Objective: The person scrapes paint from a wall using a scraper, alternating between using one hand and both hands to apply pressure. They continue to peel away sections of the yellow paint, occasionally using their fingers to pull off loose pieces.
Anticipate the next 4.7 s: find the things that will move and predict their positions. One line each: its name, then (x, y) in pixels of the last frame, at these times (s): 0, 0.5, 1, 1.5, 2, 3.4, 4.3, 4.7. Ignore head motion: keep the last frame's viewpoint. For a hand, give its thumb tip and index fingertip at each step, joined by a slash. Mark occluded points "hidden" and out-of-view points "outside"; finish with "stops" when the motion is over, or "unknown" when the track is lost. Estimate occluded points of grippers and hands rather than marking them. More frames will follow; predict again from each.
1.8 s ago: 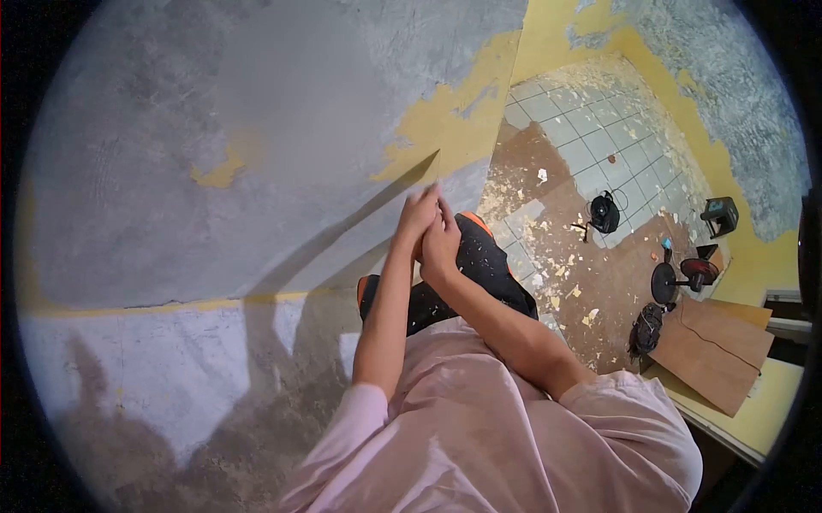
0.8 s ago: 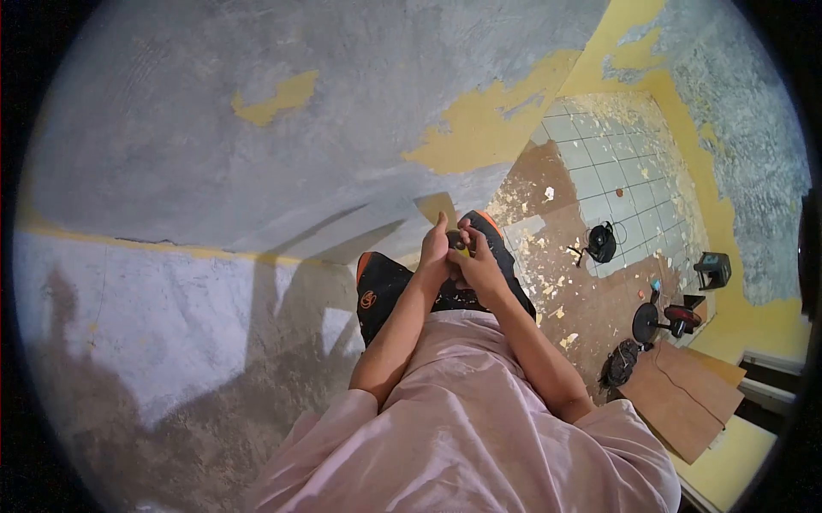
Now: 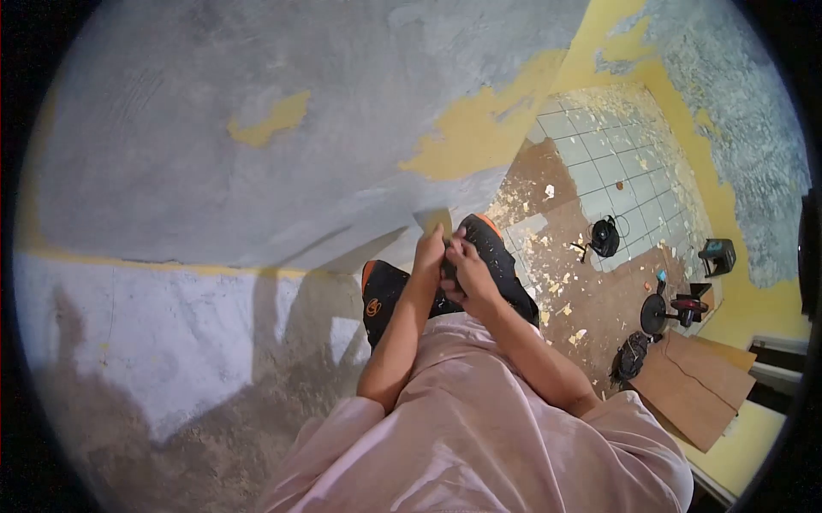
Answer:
metal paint scraper with black handle: (442, 236) (398, 220) (380, 218) (380, 218) (441, 186) (407, 180) (424, 188) (427, 184)
left hand: (436, 219)/(448, 222) (399, 229)/(390, 224) (373, 247)/(368, 239) (377, 243)/(371, 240) (432, 204)/(421, 203) (405, 177)/(402, 194) (424, 183)/(424, 199) (426, 176)/(427, 194)
right hand: (450, 250)/(450, 242) (404, 228)/(382, 230) (384, 225)/(363, 238) (387, 219)/(362, 229) (446, 189)/(415, 194) (411, 185)/(414, 193) (431, 194)/(433, 205) (433, 185)/(436, 198)

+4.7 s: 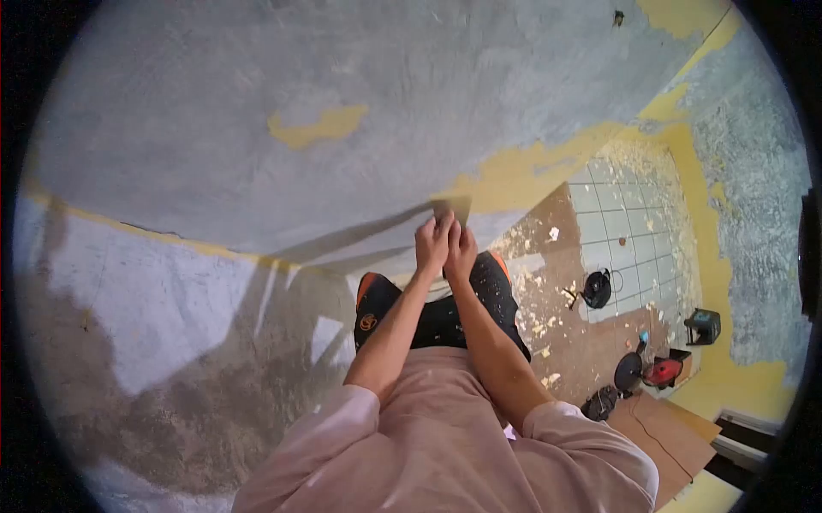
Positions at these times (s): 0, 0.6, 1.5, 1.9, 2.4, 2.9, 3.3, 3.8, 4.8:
metal paint scraper with black handle: (450, 217) (448, 221) (456, 210) (461, 227) (467, 204) (461, 213) (464, 206) (472, 202) (478, 195)
left hand: (451, 210)/(447, 227) (448, 219)/(444, 234) (459, 209)/(450, 225) (463, 222)/(455, 235) (468, 201)/(462, 216) (465, 204)/(456, 223) (465, 204)/(455, 219) (473, 202)/(463, 224) (480, 191)/(464, 212)
right hand: (456, 220)/(454, 232) (453, 229)/(453, 245) (461, 219)/(457, 229) (465, 234)/(464, 248) (472, 210)/(466, 228) (465, 216)/(463, 233) (470, 215)/(467, 235) (477, 216)/(474, 235) (480, 203)/(473, 220)

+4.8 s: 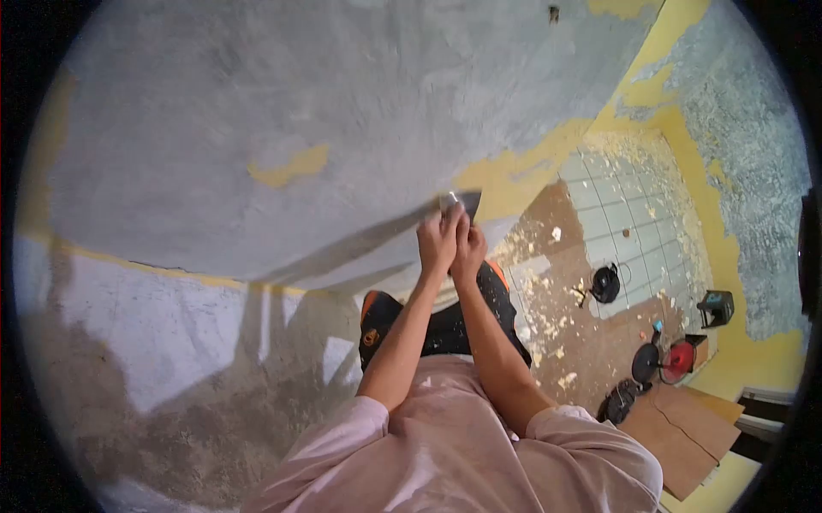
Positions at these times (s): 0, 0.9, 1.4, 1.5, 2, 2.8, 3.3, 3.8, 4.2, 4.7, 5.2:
metal paint scraper with black handle: (460, 208) (457, 199) (460, 214) (468, 198) (452, 223) (519, 284) (465, 247) (507, 218) (506, 222) (504, 222) (536, 210)
left hand: (460, 204)/(448, 226) (455, 200)/(452, 226) (461, 208)/(454, 232) (471, 197)/(463, 216) (453, 219)/(448, 234) (491, 272)/(495, 280) (452, 264)/(456, 258) (491, 226)/(491, 228) (493, 239)/(494, 229) (494, 236)/(501, 226) (512, 230)/(517, 221)
right hand: (462, 216)/(459, 232) (461, 214)/(461, 229) (466, 224)/(464, 243) (473, 209)/(470, 230) (459, 232)/(457, 247) (530, 274)/(536, 262) (453, 255)/(460, 242) (496, 226)/(498, 215) (494, 234)/(498, 222) (497, 237)/(501, 224) (516, 227)/(520, 217)

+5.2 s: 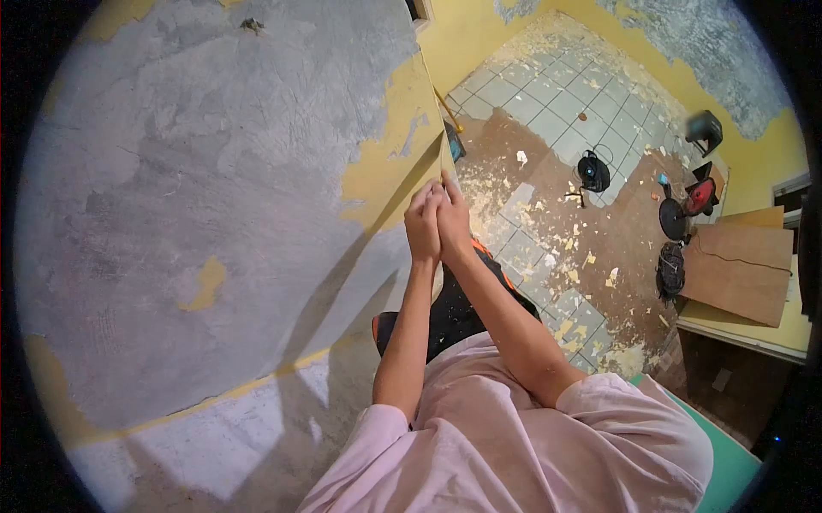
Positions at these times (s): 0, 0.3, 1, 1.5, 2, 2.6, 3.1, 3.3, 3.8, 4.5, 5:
metal paint scraper with black handle: (444, 167) (446, 163) (438, 176) (436, 168) (428, 179) (432, 170) (440, 144) (433, 157) (438, 153) (447, 157) (437, 169)
left hand: (431, 201)/(435, 187) (436, 194)/(439, 179) (430, 208)/(433, 192) (424, 198)/(428, 182) (426, 209)/(426, 189) (429, 204)/(428, 183) (428, 186)/(435, 173) (420, 194)/(425, 174) (436, 187)/(435, 168) (439, 185)/(447, 174) (425, 200)/(431, 184)
right hand: (435, 195)/(437, 182) (437, 193)/(438, 178) (435, 201)/(436, 187) (427, 189)/(430, 172) (428, 196)/(430, 178) (433, 192)/(434, 174) (431, 178)/(437, 163) (426, 184)/(430, 165) (434, 180)/(438, 163) (441, 182)/(442, 165) (431, 189)/(437, 174)

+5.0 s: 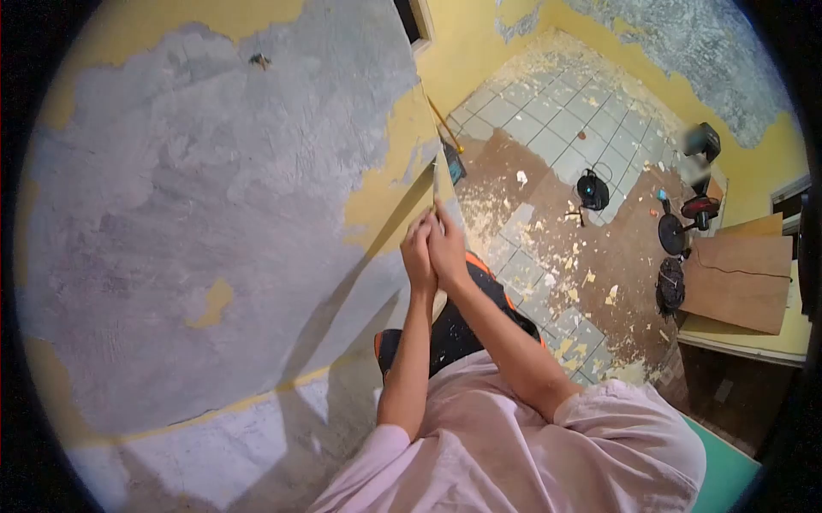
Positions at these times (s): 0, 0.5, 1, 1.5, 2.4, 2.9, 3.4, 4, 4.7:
metal paint scraper with black handle: (437, 196) (430, 190) (433, 184) (437, 173) (416, 184) (406, 206) (415, 186) (434, 147) (437, 155)
left hand: (424, 227)/(430, 211) (416, 222)/(422, 202) (418, 221)/(424, 207) (421, 212)/(428, 203) (396, 233)/(404, 214) (387, 254)/(399, 229) (393, 232)/(405, 213) (413, 176)/(427, 170) (421, 192)/(434, 182)
right hand: (431, 217)/(436, 201) (423, 213)/(428, 190) (422, 210)/(429, 187) (427, 202)/(429, 183) (407, 223)/(412, 197) (400, 240)/(403, 215) (402, 221)/(410, 199) (426, 172)/(433, 154) (429, 176)/(435, 156)

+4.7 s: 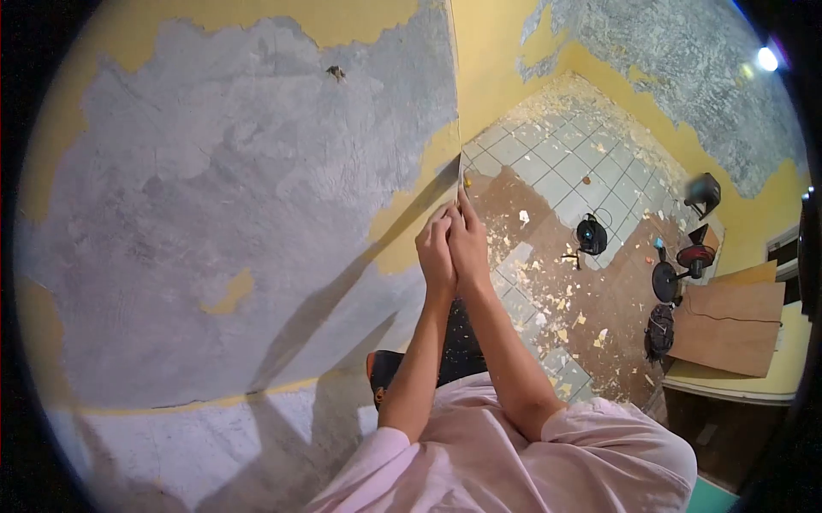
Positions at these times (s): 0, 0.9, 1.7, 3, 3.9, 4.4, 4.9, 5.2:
metal paint scraper with black handle: (462, 186) (441, 202) (429, 214) (447, 195) (440, 202) (445, 194) (423, 216) (433, 199)
left hand: (445, 218)/(456, 210) (407, 246)/(421, 235) (404, 254)/(418, 236) (421, 239)/(435, 225) (422, 250)/(431, 229) (414, 241)/(429, 225) (398, 260)/(412, 237) (410, 249)/(420, 229)
right hand: (454, 204)/(460, 186) (424, 238)/(431, 212) (419, 243)/(424, 218) (432, 234)/(438, 209) (433, 238)/(436, 215) (427, 233)/(435, 208) (415, 247)/(420, 218) (421, 237)/(428, 212)

